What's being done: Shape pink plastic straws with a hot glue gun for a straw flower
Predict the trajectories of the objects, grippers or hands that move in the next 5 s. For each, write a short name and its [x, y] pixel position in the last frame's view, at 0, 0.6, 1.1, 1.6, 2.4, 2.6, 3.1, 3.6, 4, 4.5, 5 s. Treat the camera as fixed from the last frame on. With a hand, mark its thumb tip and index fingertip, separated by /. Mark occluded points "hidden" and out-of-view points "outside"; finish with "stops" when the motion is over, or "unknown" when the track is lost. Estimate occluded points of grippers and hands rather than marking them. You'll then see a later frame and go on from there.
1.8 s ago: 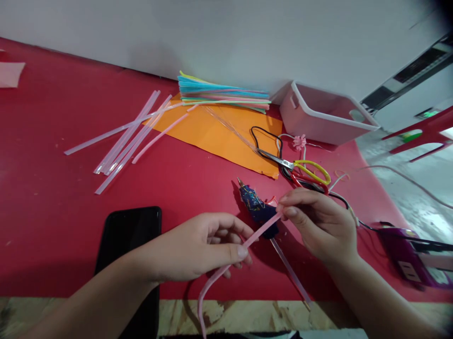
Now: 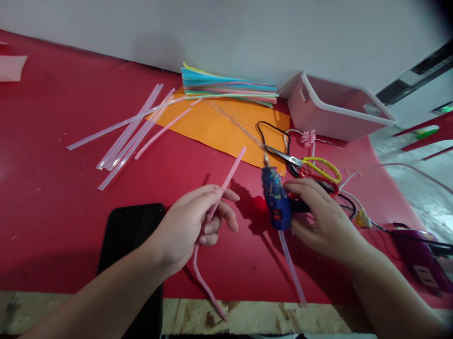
pink plastic straw: [210, 217] [234, 202] [241, 200] [207, 236] [216, 201] [216, 211] [203, 228] [205, 231] [213, 249] [218, 242] [216, 241]
blue hot glue gun: [277, 200] [307, 230] [304, 239] [279, 205] [266, 206] [266, 206] [266, 206] [266, 206] [262, 197] [296, 229] [289, 230]
left hand: [219, 190]/[233, 202] [240, 207]/[234, 218] [239, 213]/[230, 225] [221, 196]/[231, 202] [197, 175]/[193, 168] [191, 165]/[192, 160] [173, 160]/[175, 154] [195, 179]/[199, 171] [226, 203]/[228, 197] [233, 210]/[231, 209] [236, 219]/[233, 213]
right hand: [291, 213]/[279, 193] [288, 235]/[286, 222] [287, 245]/[278, 225] [284, 213]/[281, 199] [231, 225]/[236, 250] [227, 230]/[238, 265] [223, 291]/[230, 331] [276, 228]/[275, 232] [286, 206]/[268, 193] [277, 225]/[276, 219] [274, 234]/[271, 219]

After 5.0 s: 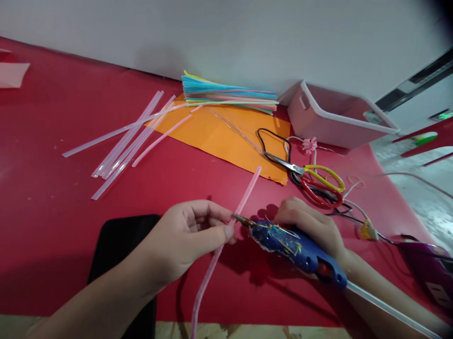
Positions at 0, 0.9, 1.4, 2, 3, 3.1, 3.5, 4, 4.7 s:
pink plastic straw: [215, 258] [213, 266] [212, 266] [211, 267] [212, 271] [212, 270] [212, 271] [209, 271] [214, 271]
blue hot glue gun: [294, 249] [302, 249] [303, 246] [306, 240] [310, 234] [310, 233] [310, 220] [308, 251] [300, 253]
left hand: [237, 234]/[233, 227] [241, 237]/[239, 222] [238, 237]/[241, 216] [238, 238]/[242, 215] [242, 246]/[247, 213] [241, 247]/[247, 215] [240, 245]/[246, 213] [233, 229]/[219, 212] [234, 229]/[218, 219]
right hand: [278, 249]/[274, 232] [278, 234]/[279, 229] [280, 235]/[280, 228] [280, 232]/[283, 226] [284, 227]/[288, 224] [285, 225]/[289, 222] [290, 215]/[291, 210] [283, 234]/[283, 231] [283, 236]/[277, 232]

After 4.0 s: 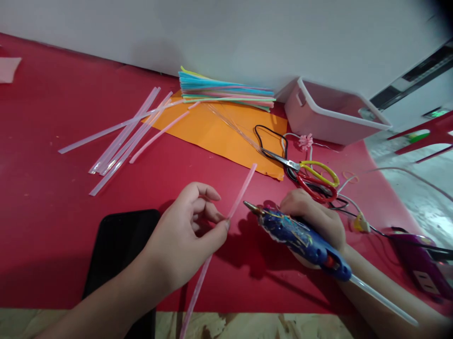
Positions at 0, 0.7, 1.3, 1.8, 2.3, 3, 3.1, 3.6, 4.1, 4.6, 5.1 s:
blue hot glue gun: [302, 241] [294, 243] [294, 244] [294, 242] [294, 239] [296, 244] [293, 245] [295, 243] [295, 240] [296, 239] [295, 234]
left hand: [230, 223]/[216, 206] [232, 222]/[215, 212] [232, 223]/[216, 213] [231, 222]/[215, 213] [232, 225]/[216, 215] stops
right hand: [279, 226]/[278, 224] [279, 228]/[273, 225] [276, 230]/[273, 228] [277, 227]/[274, 225] [277, 236]/[274, 223] [278, 231]/[274, 226] [276, 231]/[272, 228] [276, 233]/[273, 225] [278, 239]/[276, 224] [281, 236]/[276, 223] [279, 231]/[278, 220]

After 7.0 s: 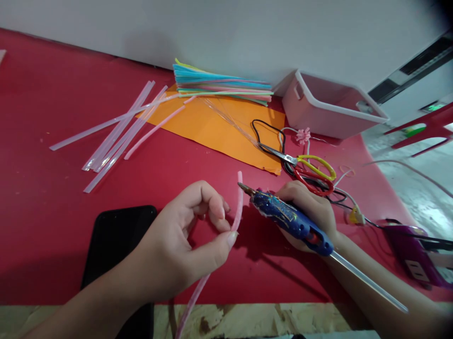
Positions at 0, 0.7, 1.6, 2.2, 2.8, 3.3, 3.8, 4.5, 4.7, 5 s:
pink plastic straw: [221, 252] [220, 254] [241, 237] [221, 258] [218, 270] [217, 271] [222, 281] [209, 260] [200, 263] [203, 264]
blue hot glue gun: [290, 219] [288, 217] [287, 209] [252, 217] [252, 217] [252, 217] [252, 217] [294, 196] [323, 227] [298, 243]
left hand: [235, 237]/[218, 224] [236, 240]/[217, 226] [238, 238]/[222, 233] [247, 232]/[227, 227] [249, 250]/[230, 241] [245, 244]/[244, 246] [251, 259]/[239, 267] [232, 226]/[221, 233] [232, 226]/[220, 233] [236, 232]/[220, 237]
right hand: [272, 216]/[273, 207] [273, 214]/[274, 207] [274, 211]/[273, 200] [288, 210]/[290, 196] [260, 229]/[255, 230] [259, 229]/[252, 232] [259, 230]/[258, 217] [280, 211]/[276, 192] [289, 231]/[283, 221] [280, 248]/[273, 234]

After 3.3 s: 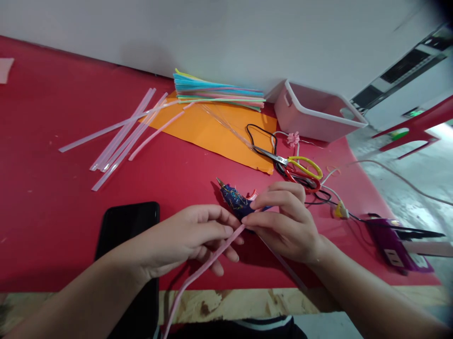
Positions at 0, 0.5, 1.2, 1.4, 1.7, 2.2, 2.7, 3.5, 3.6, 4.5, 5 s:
pink plastic straw: [216, 255] [220, 262] [209, 245] [201, 247] [203, 248] [203, 250] [203, 250] [204, 246] stops
blue hot glue gun: [241, 205] [241, 205] [283, 192] [306, 216] [285, 230] [285, 230] [289, 234] [285, 233] stops
left hand: [239, 232]/[239, 234] [244, 243]/[235, 250] [228, 216]/[219, 222] [229, 216]/[218, 222] [232, 220]/[218, 225] [230, 225]/[218, 228] [230, 224]/[218, 229] [229, 220]/[218, 227] stops
right hand: [252, 220]/[246, 222] [252, 220]/[250, 206] [271, 206]/[267, 188] [279, 221]/[273, 213] [270, 235]/[265, 224] [272, 234]/[263, 223] [272, 237]/[262, 224] [268, 234]/[259, 222] [268, 231]/[258, 222] [268, 230]/[260, 220] [268, 229]/[261, 219]

